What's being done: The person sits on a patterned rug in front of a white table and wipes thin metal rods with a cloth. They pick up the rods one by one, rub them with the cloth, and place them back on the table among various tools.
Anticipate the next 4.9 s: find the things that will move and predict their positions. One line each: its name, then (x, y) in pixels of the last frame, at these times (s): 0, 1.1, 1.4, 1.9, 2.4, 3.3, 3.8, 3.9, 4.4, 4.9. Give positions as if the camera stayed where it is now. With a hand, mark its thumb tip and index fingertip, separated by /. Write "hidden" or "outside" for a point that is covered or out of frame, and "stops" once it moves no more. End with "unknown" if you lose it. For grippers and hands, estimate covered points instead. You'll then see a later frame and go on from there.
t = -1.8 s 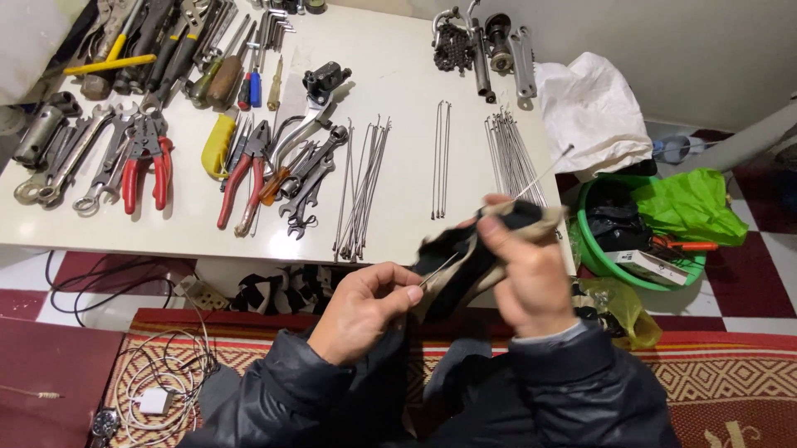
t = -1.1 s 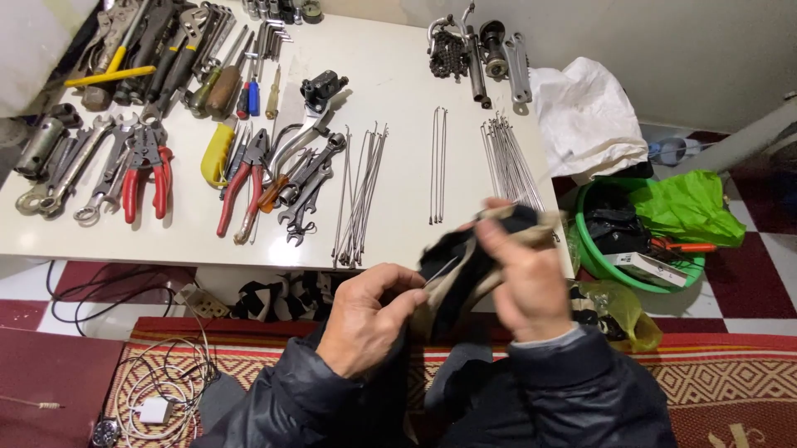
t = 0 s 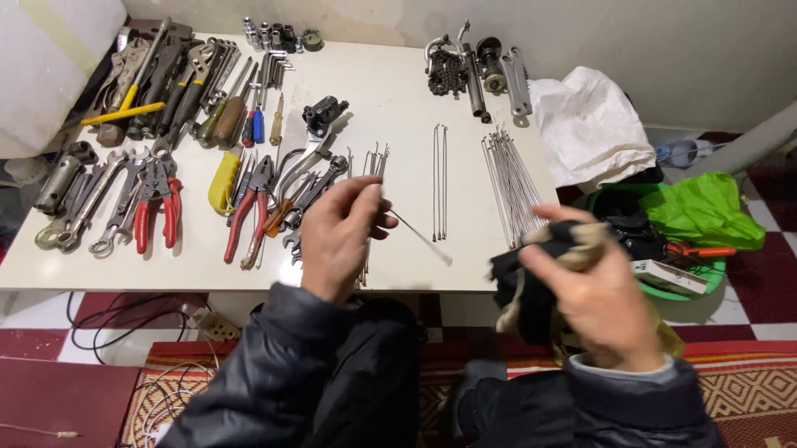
black and beige cloth: (545, 274) (602, 249) (606, 248) (607, 247) (555, 247) (538, 266) (529, 272) (529, 274) (531, 279) (539, 294)
thin metal spoke: (401, 219) (435, 183) (440, 183) (457, 184) stops
left hand: (375, 190)/(383, 184) (431, 176)/(429, 181) (435, 176)/(436, 181) (455, 180)/(454, 180) (395, 238)/(384, 234) (352, 248)/(341, 261) (346, 242)/(334, 250) (355, 241)/(332, 250) (370, 245)/(348, 256) (360, 241)/(346, 256)
right hand: (524, 254)/(530, 212) (599, 220)/(609, 197) (602, 218)/(608, 197) (603, 217)/(609, 197) (555, 220)/(563, 207) (538, 222)/(544, 219) (525, 233)/(525, 228) (523, 237)/(523, 228) (529, 241)/(529, 238) (535, 249)/(535, 242)

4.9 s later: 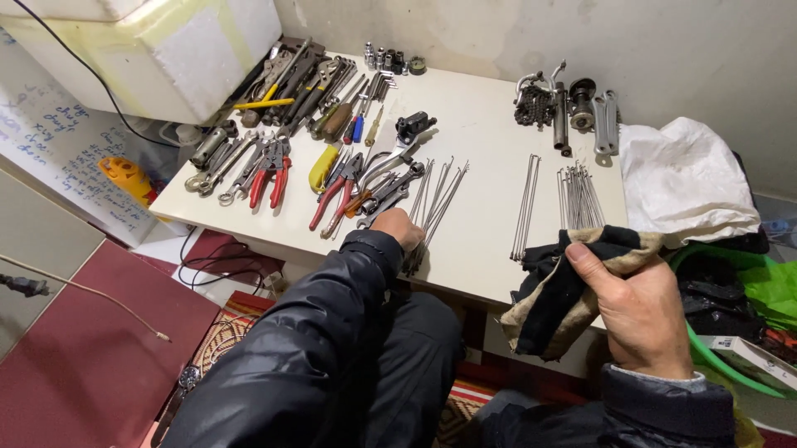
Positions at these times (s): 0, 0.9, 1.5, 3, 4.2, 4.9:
black and beige cloth: (570, 289) (507, 261) (468, 197) (572, 164) (532, 183) (493, 206)
thin metal spoke: hidden (411, 214) (463, 169) (565, 154) (538, 160) (537, 162)
left hand: (420, 232)/(405, 242) (414, 222)/(405, 230) (447, 179)/(449, 179) (483, 199)/(480, 205) (476, 204)/(474, 209) (476, 196)/(472, 201)
right hand: (572, 244)/(575, 243) (506, 244)/(517, 226) (480, 146)/(470, 146) (610, 121)/(609, 115) (555, 141)/(540, 146) (521, 169)/(507, 173)

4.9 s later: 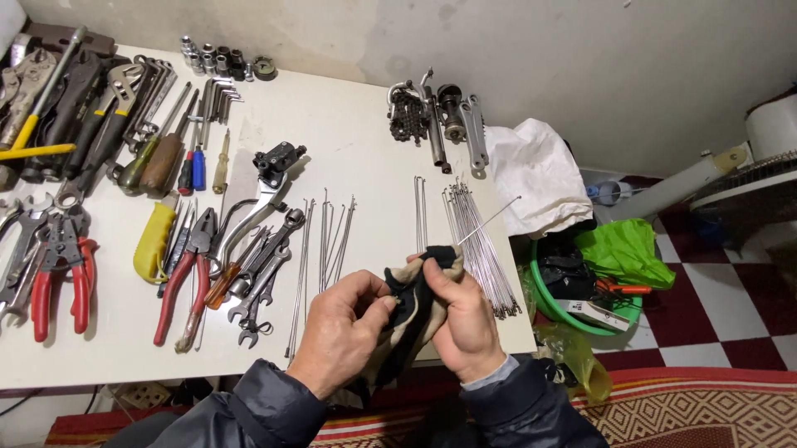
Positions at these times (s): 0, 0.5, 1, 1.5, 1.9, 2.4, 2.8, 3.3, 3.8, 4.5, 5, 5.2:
black and beige cloth: (411, 305) (471, 270) (424, 302) (468, 274) (433, 295) (436, 292) (458, 276) (414, 313) (469, 273) (487, 272) (448, 290) (480, 270)
thin metal spoke: (451, 249) (466, 263) (451, 252) (468, 265) (457, 255) (457, 259) (466, 253) (460, 253) (474, 254) (482, 261) (463, 257) (477, 262)
left hand: (390, 299)/(387, 308) (394, 307)/(391, 315) (398, 303)/(396, 312) (403, 310)/(401, 320) (396, 300)/(395, 309) (396, 301)/(395, 309) (397, 297)/(394, 302) (394, 296)/(391, 299) (400, 301)/(398, 306) (405, 314)/(409, 316) (412, 305)/(414, 308) (409, 317)/(414, 320)
right hand: (435, 258)/(418, 258) (521, 222)/(503, 219) (448, 252)/(434, 254) (504, 231)/(494, 227) (465, 245)/(446, 248) (466, 249)/(452, 250) (494, 228)/(480, 229) (427, 267)/(412, 268) (507, 229)/(494, 229) (530, 226)/(515, 220) (475, 244)/(464, 239) (523, 223)/(510, 217)

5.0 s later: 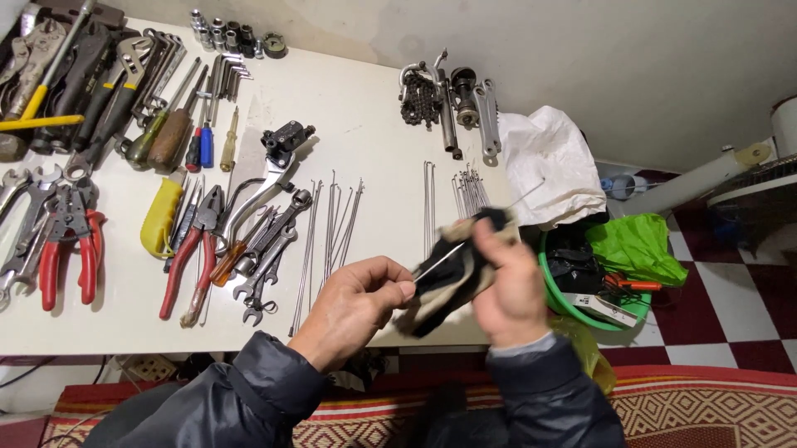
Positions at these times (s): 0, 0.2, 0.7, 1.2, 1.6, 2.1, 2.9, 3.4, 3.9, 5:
black and beige cloth: (451, 274) (485, 254) (425, 295) (408, 314) (371, 357) (384, 332) (385, 341) (383, 346) (414, 324) (410, 300)
thin metal spoke: (467, 240) (482, 245) (464, 225) (415, 249) (360, 221) (375, 225) (346, 214) (348, 213) (372, 186) (504, 214)
left hand: (412, 287)/(415, 290) (409, 298)/(414, 302) (407, 282)/(399, 278) (421, 249)/(424, 239) (372, 212)/(367, 203) (380, 224)/(385, 219) (350, 202)/(345, 195) (349, 204)/(357, 195) (374, 233)/(385, 226) (408, 282)/(411, 282)
right hand: (481, 227)/(469, 222) (531, 207)/(518, 201) (433, 246)/(424, 248) (396, 280)/(394, 283) (343, 336)/(354, 345) (358, 301)/(363, 309) (356, 325)/(370, 338) (356, 336)/(364, 347) (390, 293)/(387, 300) (420, 260)/(407, 252)

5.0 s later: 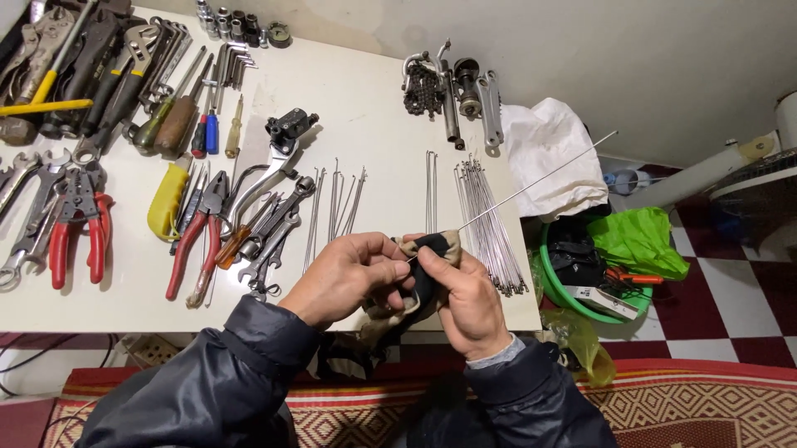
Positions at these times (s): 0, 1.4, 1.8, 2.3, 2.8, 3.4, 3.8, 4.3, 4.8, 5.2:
black and beige cloth: (411, 286) (475, 254) (511, 251) (533, 247) (515, 259) (497, 250) (435, 283) (505, 250) (430, 290) (422, 301)
thin metal spoke: (504, 202) (490, 230) (501, 238) (481, 237) (462, 240) (480, 226) (500, 217) (491, 241) (505, 202) (470, 193)
left hand: (409, 268)/(412, 269) (401, 291)/(398, 284) (410, 295)/(406, 289) (385, 277)/(386, 273) (374, 263)/(374, 261) (378, 274)/(378, 274) (409, 280)/(412, 280) (406, 287)/(407, 288) (425, 278)/(418, 271) (437, 232)/(439, 224)
right hand: (421, 246)/(409, 239) (509, 210)/(496, 203) (555, 205)/(542, 198) (578, 204)/(569, 190) (558, 212)/(550, 200) (569, 212)/(547, 190) (465, 232)/(448, 229) (550, 206)/(534, 196) (443, 246)/(434, 240) (426, 267)/(422, 259)

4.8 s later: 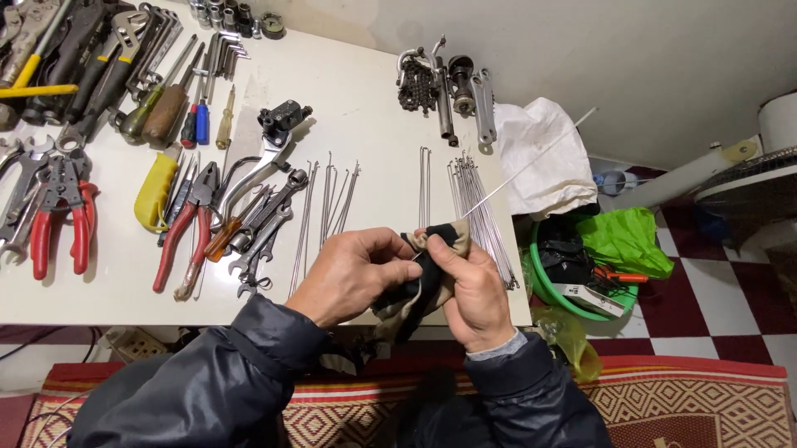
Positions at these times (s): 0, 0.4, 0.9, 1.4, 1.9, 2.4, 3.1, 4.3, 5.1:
black and beige cloth: (421, 280) (412, 291) (398, 307) (393, 318) (392, 319) (491, 278) (562, 270) (520, 269) (504, 272)
thin metal spoke: (498, 189) (465, 179) (390, 176) (381, 183) (381, 179) (408, 199) (424, 209) stops
left hand: (417, 267)/(409, 261) (429, 220)/(431, 214) (406, 217)/(401, 214) (396, 223)/(394, 220) (394, 221)/(400, 215) (412, 231)/(406, 221) (409, 230)/(411, 226) (335, 255)/(301, 258) (317, 252)/(305, 263)
right hand: (435, 237)/(426, 230) (417, 258)/(414, 249) (386, 283)/(387, 286) (387, 286)/(388, 292) (381, 286)/(382, 289) (491, 237)/(480, 242) (584, 230)/(578, 221) (533, 227)/(528, 227) (514, 228)/(504, 229)

